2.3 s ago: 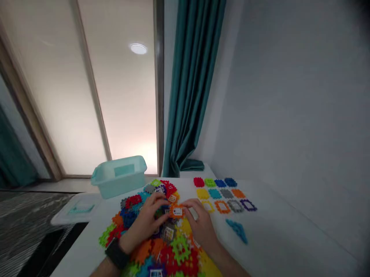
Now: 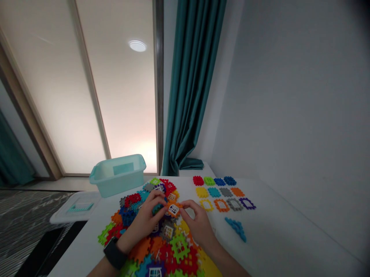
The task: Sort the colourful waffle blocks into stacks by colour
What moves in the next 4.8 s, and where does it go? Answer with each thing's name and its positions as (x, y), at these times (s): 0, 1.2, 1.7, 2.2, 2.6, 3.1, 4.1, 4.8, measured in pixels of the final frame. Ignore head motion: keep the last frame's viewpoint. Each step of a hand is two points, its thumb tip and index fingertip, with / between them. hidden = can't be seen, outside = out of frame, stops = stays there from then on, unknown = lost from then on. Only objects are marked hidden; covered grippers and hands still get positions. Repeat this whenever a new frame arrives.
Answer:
orange waffle block with white window: (173, 209) (172, 207) (173, 209) (182, 209) (201, 202) (223, 200) (223, 204) (222, 204)
left hand: (166, 207)/(166, 209) (167, 214)/(167, 201) (169, 217)/(168, 202) (176, 218)/(176, 201) (193, 208)/(195, 199) (216, 205)/(215, 197) (217, 208)/(215, 203) (216, 209)/(215, 203)
right hand: (180, 208)/(179, 208) (178, 211)/(176, 200) (183, 214)/(175, 207) (191, 213)/(184, 209) (210, 208)/(202, 203) (230, 205)/(222, 201) (230, 209)/(223, 207) (230, 210)/(223, 207)

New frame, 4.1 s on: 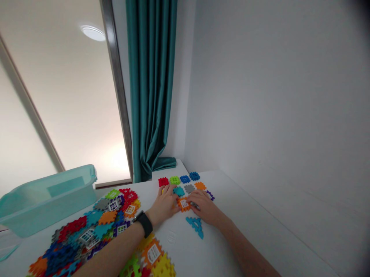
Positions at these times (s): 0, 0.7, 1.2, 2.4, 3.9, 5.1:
solid yellow waffle block: hidden hidden hidden hidden (153, 247) (132, 228)
left hand: (180, 208)/(179, 203) (180, 210)/(178, 204) (180, 210)/(178, 203) (134, 234)/(137, 226) (128, 245)/(133, 236) (128, 243)/(129, 219)
right hand: (192, 206)/(186, 205) (192, 207)/(186, 206) (194, 207)/(186, 204) (155, 228)/(150, 228) (159, 237)/(152, 235) (136, 239)/(128, 226)

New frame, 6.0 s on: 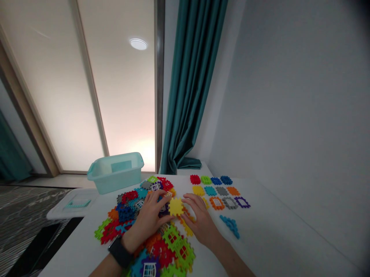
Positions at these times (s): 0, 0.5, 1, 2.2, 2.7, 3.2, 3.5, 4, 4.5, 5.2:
left hand: (172, 217)/(172, 198) (174, 219)/(174, 201) (171, 217)/(173, 197) (169, 213)/(173, 205) (167, 207)/(170, 208) (167, 211)/(171, 213) (170, 218)/(175, 200) stops
right hand: (185, 214)/(181, 202) (187, 211)/(181, 208) (187, 207)/(186, 211) (187, 205)/(186, 212) (186, 210)/(183, 208) (184, 210)/(182, 206) (185, 217)/(182, 208) (185, 215)/(179, 210) (185, 215)/(181, 210) (186, 214)/(181, 212)

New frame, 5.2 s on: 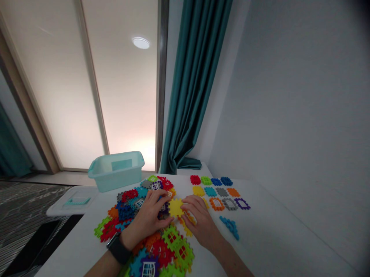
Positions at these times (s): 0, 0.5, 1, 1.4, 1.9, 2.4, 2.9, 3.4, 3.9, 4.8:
solid yellow waffle block: (176, 208) (178, 207) (189, 200) (198, 189) stops
left hand: (169, 215)/(172, 200) (167, 214)/(173, 201) (180, 205)/(183, 197) (191, 192)/(192, 186) (193, 192)/(193, 187) (194, 193)/(194, 188) (194, 195)/(193, 189) (194, 196)/(192, 190) (184, 196)/(185, 192) (171, 213)/(174, 207)
right hand: (186, 214)/(181, 212) (188, 211)/(183, 209) (197, 206)/(192, 201) (204, 193)/(201, 190) (206, 192)/(202, 190) (205, 194)/(201, 192) (205, 195)/(201, 192) (205, 196)/(202, 192) (201, 192)/(198, 190) (187, 223)/(181, 210)

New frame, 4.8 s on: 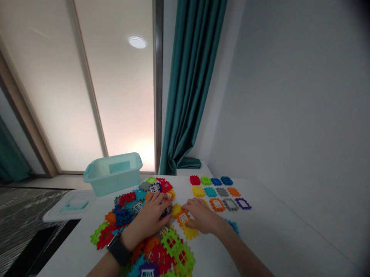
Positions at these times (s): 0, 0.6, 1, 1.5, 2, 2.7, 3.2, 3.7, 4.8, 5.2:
orange waffle block with white window: (183, 219) (183, 218) (182, 218) (178, 215) (174, 210) (174, 210) (174, 208) (173, 213) (176, 210) (176, 211)
left hand: (170, 216)/(173, 210) (171, 221)/(175, 214) (169, 221)/(174, 215) (174, 225)/(175, 207) (168, 218)/(169, 203) (168, 218)/(170, 202) (164, 209)/(168, 204) (164, 210)/(170, 206) (167, 214)/(170, 204) (168, 221)/(173, 199)
right hand: (187, 226)/(181, 213) (186, 227)/(180, 213) (186, 221)/(182, 216) (179, 215)/(176, 205) (180, 221)/(174, 205) (180, 219)/(174, 205) (179, 218)/(175, 206) (179, 221)/(174, 212) (184, 207)/(181, 209) (183, 207)/(181, 208)

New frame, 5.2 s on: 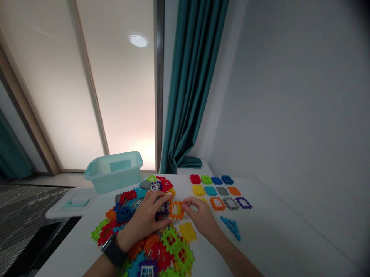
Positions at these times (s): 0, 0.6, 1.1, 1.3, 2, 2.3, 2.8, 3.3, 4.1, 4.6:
orange waffle block with white window: (176, 209) (175, 209) (176, 208) (175, 208) (174, 208) (173, 208) (173, 207) (179, 203) (214, 199) (217, 202)
left hand: (168, 218)/(173, 198) (170, 218)/(173, 201) (169, 218)/(173, 203) (171, 217)/(173, 205) (171, 219)/(173, 201) (170, 218)/(170, 201) (170, 216)/(169, 202) (170, 209)/(173, 199) (208, 203)/(208, 197) (213, 205)/(211, 201)
right hand: (183, 205)/(181, 207) (180, 206)/(178, 203) (181, 208)/(179, 207) (183, 210)/(178, 212) (181, 213)/(176, 217) (182, 214)/(176, 216) (181, 213)/(176, 211) (187, 209)/(182, 204) (221, 203)/(215, 199) (225, 206)/(218, 203)

